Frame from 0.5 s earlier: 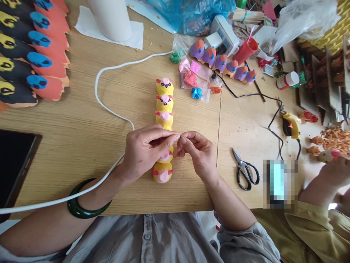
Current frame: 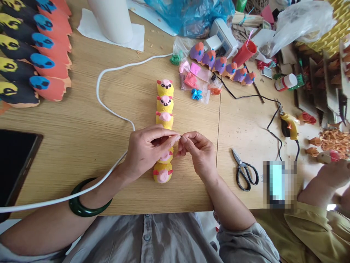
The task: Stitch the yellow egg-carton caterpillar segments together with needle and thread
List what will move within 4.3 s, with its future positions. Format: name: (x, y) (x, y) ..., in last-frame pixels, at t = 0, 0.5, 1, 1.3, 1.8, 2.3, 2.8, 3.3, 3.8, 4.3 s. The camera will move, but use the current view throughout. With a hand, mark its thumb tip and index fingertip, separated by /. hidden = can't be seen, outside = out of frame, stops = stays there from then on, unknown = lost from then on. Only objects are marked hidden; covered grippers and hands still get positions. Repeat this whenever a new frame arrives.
small black clay loop: (181, 137) (182, 130) (170, 119) stops
black clay lump: (156, 141) (149, 132) (145, 124) (146, 124) (146, 124) (146, 124) (146, 124) (152, 126) (166, 139) (160, 140)
left hand: (179, 136)/(179, 138) (168, 121)/(174, 127) (159, 118)/(166, 107) (158, 120)/(166, 108) (158, 120)/(166, 108) (158, 120)/(166, 108) (159, 119)/(167, 108) (137, 92)/(164, 97) (149, 106)/(188, 111) (186, 140)/(184, 135)
right hand: (180, 136)/(181, 142) (182, 129)/(184, 134) (170, 118)/(172, 123) (171, 117)/(172, 121) (171, 117)/(172, 121) (177, 119)/(175, 118) (180, 128)/(166, 121) (188, 133)/(178, 126) (169, 141)/(165, 136) (180, 141)/(181, 132)

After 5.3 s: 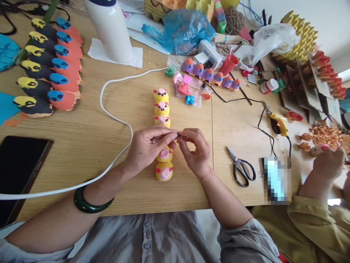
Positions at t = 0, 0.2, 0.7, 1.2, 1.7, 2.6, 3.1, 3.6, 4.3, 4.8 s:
left hand: (178, 133)/(179, 135) (179, 133)/(180, 132) (180, 135)/(179, 135) (175, 129)/(173, 129) (170, 125)/(171, 121) (174, 133)/(182, 128) (176, 134)/(179, 136) (172, 130)/(179, 126) stops
right hand: (180, 138)/(178, 135) (180, 138)/(178, 137) (180, 138)/(178, 135) (181, 132)/(180, 135) (183, 132)/(183, 130) (184, 129)/(179, 135) (182, 130)/(177, 143) (183, 130)/(180, 139) (182, 130)/(180, 134) (179, 133)/(176, 133)

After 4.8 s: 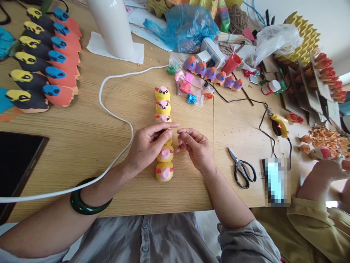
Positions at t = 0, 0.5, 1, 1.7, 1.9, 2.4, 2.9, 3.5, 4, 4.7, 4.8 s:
left hand: (175, 131)/(179, 126) (178, 137)/(182, 131) (177, 134)/(180, 131) (170, 126)/(176, 121) (177, 132)/(180, 127) (176, 133)/(178, 136) (179, 132)/(179, 132) (176, 128)/(178, 133) (173, 132)/(181, 127) (174, 133)/(179, 132) (174, 132)/(178, 131)
right hand: (181, 133)/(178, 132) (180, 134)/(177, 136) (180, 133)/(177, 139) (184, 128)/(181, 137) (185, 129)/(181, 138) (184, 129)/(176, 141) (182, 132)/(180, 139) (182, 131)/(182, 136) (184, 130)/(181, 135) (184, 130)/(179, 135) (182, 131)/(178, 135)

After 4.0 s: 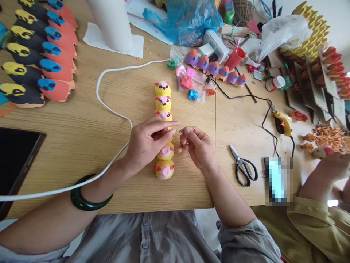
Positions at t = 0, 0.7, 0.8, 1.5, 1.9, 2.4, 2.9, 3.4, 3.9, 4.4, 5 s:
left hand: (174, 130)/(181, 124) (175, 131)/(180, 130) (174, 130)/(179, 129) (177, 132)/(178, 133) (177, 131)/(177, 132) (179, 130)/(178, 131) (178, 130)/(178, 131) (178, 130)/(177, 131) (180, 130)/(177, 133) (177, 132)/(176, 137) (178, 131)/(175, 136)
right hand: (185, 128)/(182, 133) (185, 127)/(180, 133) (183, 129)/(179, 132) (177, 132)/(181, 136) (185, 128)/(182, 133) (185, 129)/(181, 132) (183, 134)/(177, 131) (183, 137)/(173, 131) (182, 137)/(175, 131) (182, 137)/(177, 135) (183, 134)/(178, 132)

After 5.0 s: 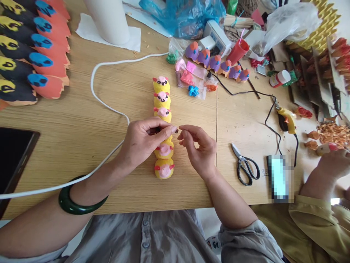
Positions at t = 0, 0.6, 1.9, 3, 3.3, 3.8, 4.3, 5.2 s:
small black clay loop: (177, 131) (177, 129) (178, 130) (162, 111) (156, 113) (159, 112) (159, 111) (157, 108)
black clay lump: (154, 131) (153, 133) (154, 133) (136, 114) (132, 117) (139, 116) (141, 112) (137, 113)
left hand: (177, 128)/(174, 134) (175, 127)/(174, 134) (176, 128)/(176, 133) (161, 108)/(161, 112) (154, 113)/(153, 117) (156, 111)/(158, 114) (157, 108)/(158, 111) (154, 108)/(155, 111)
right hand: (183, 132)/(178, 130) (178, 130)/(175, 137) (180, 129)/(179, 137) (182, 121)/(179, 130) (181, 122)/(178, 130) stops

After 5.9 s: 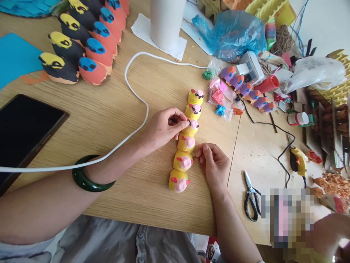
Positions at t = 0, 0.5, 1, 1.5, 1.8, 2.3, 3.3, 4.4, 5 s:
black clay lump: (173, 120) (174, 120) (175, 120) (174, 119) (175, 120) (172, 112) hidden hidden hidden
left hand: (190, 122)/(185, 123) (188, 122)/(186, 123) (194, 122)/(186, 123) (192, 120)/(187, 122) (195, 120)/(187, 123) (180, 116)/(185, 112) (181, 123)/(191, 121) (194, 126)/(198, 111) (200, 144)/(208, 128)
right hand: (204, 143)/(198, 149) (204, 144)/(198, 150) (204, 144)/(198, 149) (203, 144)/(198, 150) (203, 144)/(197, 150) (204, 144)/(198, 148) (205, 143)/(198, 148) (210, 145)/(203, 144) (209, 153)/(203, 147)

